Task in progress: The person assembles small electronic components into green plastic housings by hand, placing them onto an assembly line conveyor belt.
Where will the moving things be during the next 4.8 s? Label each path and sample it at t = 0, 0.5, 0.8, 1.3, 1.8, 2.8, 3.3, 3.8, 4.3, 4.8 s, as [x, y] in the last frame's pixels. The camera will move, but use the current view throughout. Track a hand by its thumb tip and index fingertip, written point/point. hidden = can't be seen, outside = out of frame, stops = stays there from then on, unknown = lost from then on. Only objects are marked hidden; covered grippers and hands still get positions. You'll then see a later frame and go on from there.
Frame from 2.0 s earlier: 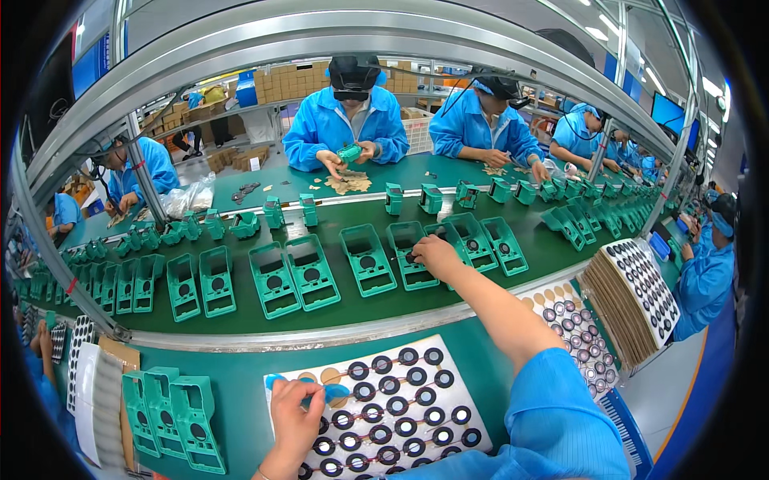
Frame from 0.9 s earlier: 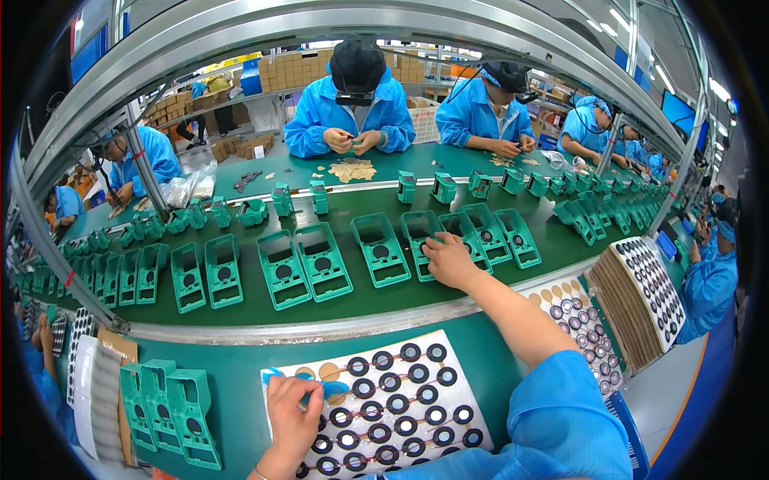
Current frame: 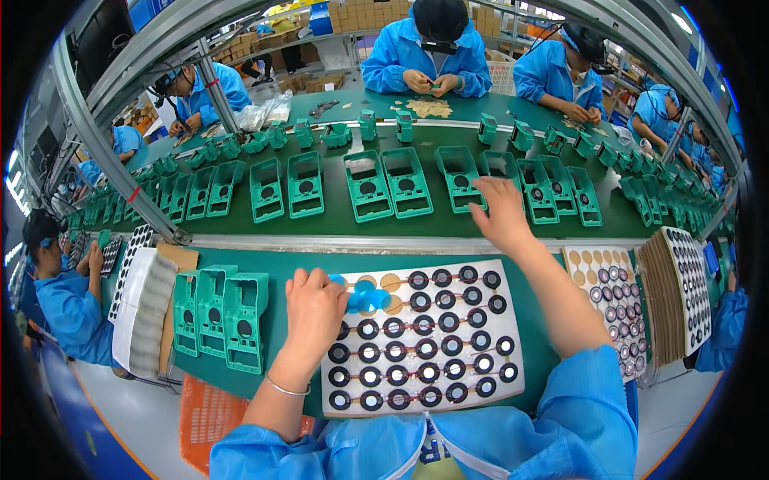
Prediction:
small round black speaker with wires: [341, 330] [346, 323] [349, 318] [395, 323] [397, 306] [475, 180] stops
round blue backing film: hidden hidden [350, 304] [394, 325] [365, 299] [323, 307] [323, 303] stops
left hand: [342, 298]/[340, 294] [347, 331]/[347, 330] [346, 323]/[344, 320] [380, 317]/[381, 314] [374, 312]/[382, 309] [316, 320]/[315, 320] [317, 321]/[315, 318] [315, 320]/[313, 319] [313, 318]/[310, 316] [316, 315]/[314, 311]
right hand: [475, 208]/[477, 182] [422, 305]/[414, 293] [410, 309]/[403, 304] [413, 314]/[390, 316] [397, 327]/[384, 291] [477, 192]/[479, 176] [476, 191]/[472, 181] [478, 193]/[472, 185] [478, 196]/[473, 177] [482, 198]/[481, 176]

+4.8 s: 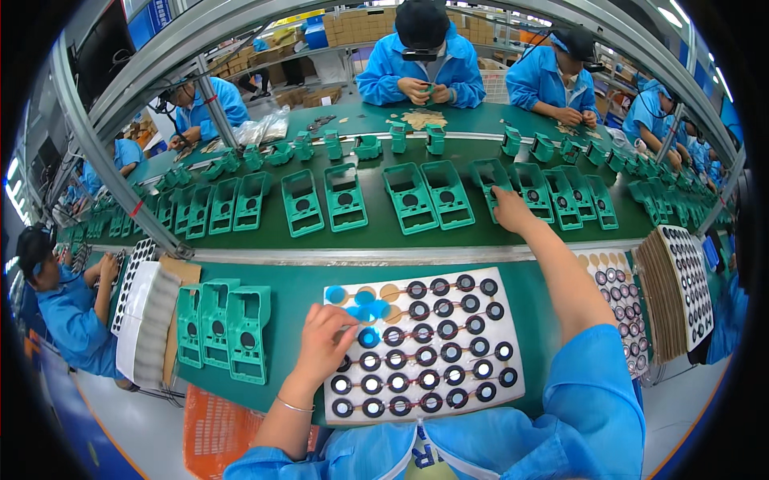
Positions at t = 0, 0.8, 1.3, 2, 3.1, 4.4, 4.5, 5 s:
small round black speaker with wires: [498, 193] [514, 188] stops
small round black speaker with wires: [369, 337] [382, 339] [390, 341] [351, 335] [391, 325] hidden hidden [441, 198]
round blue backing film: hidden hidden hidden [349, 333] [354, 344] [344, 321] stops
left hand: [355, 330]/[353, 326] [379, 341]/[375, 340] [381, 344]/[378, 343] [352, 324]/[350, 311] [370, 319]/[374, 327] [331, 330]/[329, 328] stops
right hand: [497, 209]/[495, 189] [431, 304]/[421, 282] [399, 349]/[389, 338] [395, 321]/[387, 318] [395, 340]/[380, 313] [449, 161]/[453, 159] [442, 163]/[445, 160] [444, 205]/[443, 194]

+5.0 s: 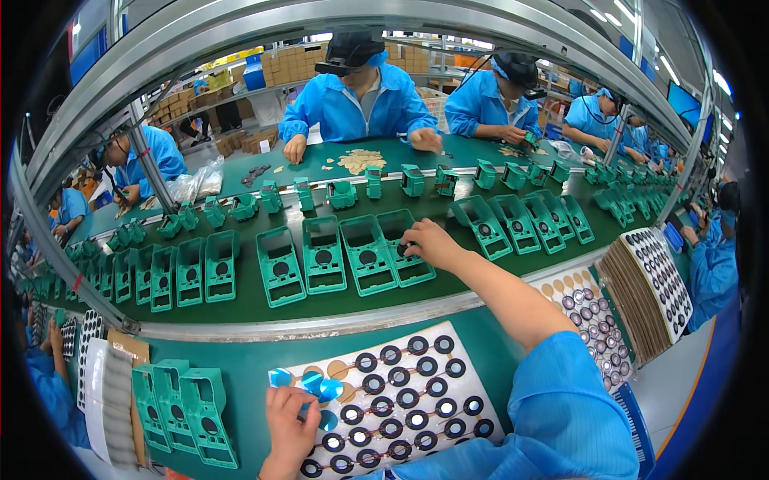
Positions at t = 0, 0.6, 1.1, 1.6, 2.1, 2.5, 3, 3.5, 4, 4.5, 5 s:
small round black speaker with wires: [405, 250] [406, 249] [407, 248] [409, 247] [412, 247] [417, 252] [428, 263] stops
small round black speaker with wires: [381, 406] [381, 406] [381, 406] [381, 406] [381, 406] [381, 406] [381, 406] [365, 402] [362, 388] [358, 376] [350, 368]
round blue backing film: [327, 391] [324, 391] [322, 390] [318, 390] [311, 389] [307, 389] hidden hidden hidden hidden hidden
left hand: [315, 406]/[312, 405] [311, 405]/[308, 403] [308, 404]/[305, 402] [306, 402]/[304, 401] [299, 399]/[296, 397] [297, 395]/[291, 394] [332, 422]/[333, 416] [338, 404]/[336, 405] [336, 389]/[340, 389] [342, 394]/[351, 394] [332, 391]/[339, 394]
right hand: [408, 255]/[405, 244] [412, 256]/[407, 249] [414, 256]/[407, 246] [413, 253]/[409, 243] [415, 256]/[409, 241] [411, 256]/[412, 236] [359, 351]/[351, 341] [366, 380]/[360, 373] [377, 402]/[360, 387] [369, 404]/[343, 378] [368, 386]/[351, 360]

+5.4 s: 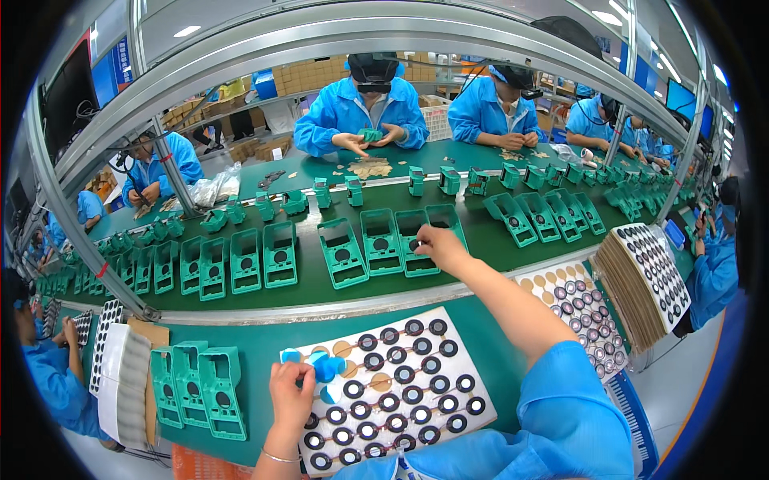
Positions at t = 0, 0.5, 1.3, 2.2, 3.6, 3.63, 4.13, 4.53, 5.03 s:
small round black speaker with wires: [416, 245] [417, 245] [424, 243] hidden [444, 248] stops
left hand: [311, 375]/[309, 374] [312, 379]/[310, 378] [313, 379]/[311, 378] [310, 375]/[307, 375] [351, 358]/[349, 358] [352, 357]/[349, 356] [356, 358]/[361, 358] [358, 361]/[363, 364] [362, 364]/[367, 364]
right hand: [418, 250]/[419, 241] [421, 248]/[421, 243] [429, 250]/[427, 242] [436, 255]/[431, 238] [370, 365]/[363, 343] [368, 364]/[362, 340] [367, 367]/[359, 337] [373, 374]/[359, 348] [380, 378]/[366, 350]

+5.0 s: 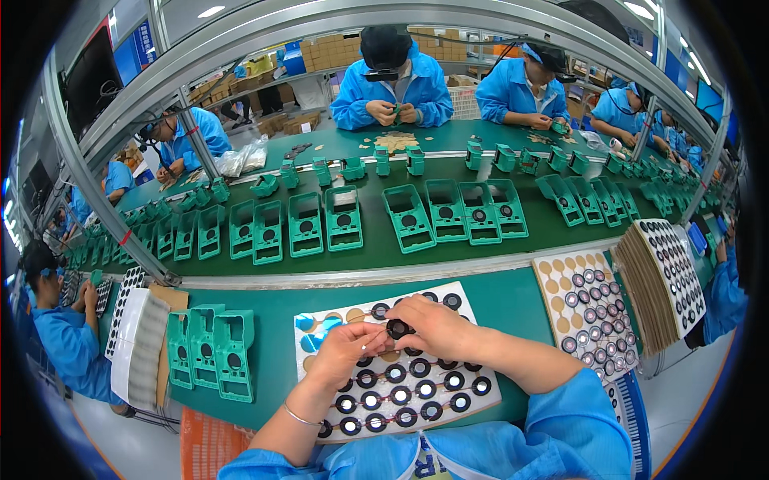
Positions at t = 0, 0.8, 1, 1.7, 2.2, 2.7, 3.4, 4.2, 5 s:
small round black speaker with wires: [398, 328] [385, 334] [402, 284] [457, 213] [460, 213] [462, 212] [465, 210] [476, 207] [476, 207]
small round black speaker with wires: [364, 359] [364, 359] [364, 359] [364, 359] [364, 359] [364, 359] [364, 359] [364, 359] [347, 350]
round blue backing film: hidden hidden [374, 330] [334, 341] [333, 341] [333, 340] [330, 339] [324, 341] hidden
left hand: [382, 333]/[387, 334] [373, 332]/[376, 334] [362, 335]/[365, 336] [321, 344]/[320, 341] [320, 344]/[318, 342] [320, 345]/[318, 342] [318, 345]/[316, 342] [312, 348]/[310, 344] [337, 334]/[337, 335]
right hand: [399, 349]/[388, 320] [397, 345]/[383, 326] [410, 297]/[401, 276] [462, 219]/[458, 211] [464, 220]/[459, 211] [468, 218]/[462, 211] [476, 223]/[465, 212] [374, 361]/[374, 351] [376, 326]/[372, 334]

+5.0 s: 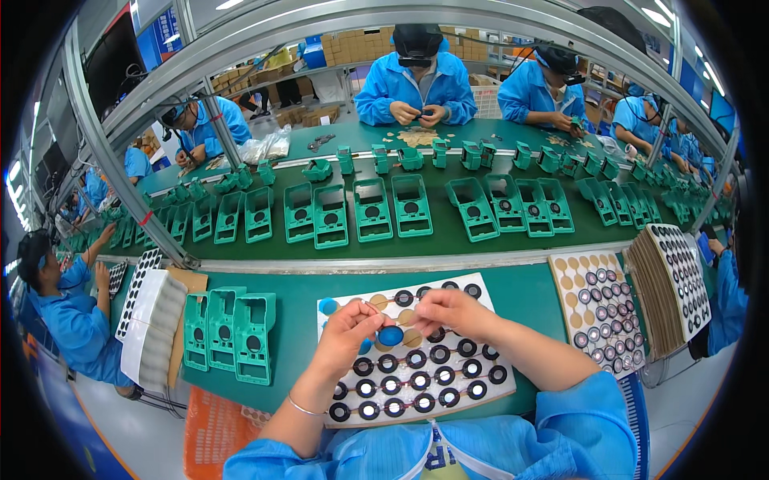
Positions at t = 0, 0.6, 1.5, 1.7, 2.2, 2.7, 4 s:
small round black speaker with wires: [390, 335] [410, 317] [474, 236] [491, 209] [481, 212] stops
round blue backing film: [389, 336] [384, 334] [377, 331] [370, 327] hidden hidden [323, 325]
left hand: [381, 319]/[380, 320] [389, 321]/[392, 322] [367, 334]/[365, 333] [358, 334]/[356, 332] unknown
right hand: [418, 312]/[413, 320] [416, 334]/[403, 312] [470, 251]/[469, 237] [491, 215]/[491, 206] [485, 220]/[481, 212] [488, 220]/[481, 210] [456, 248]/[447, 229]

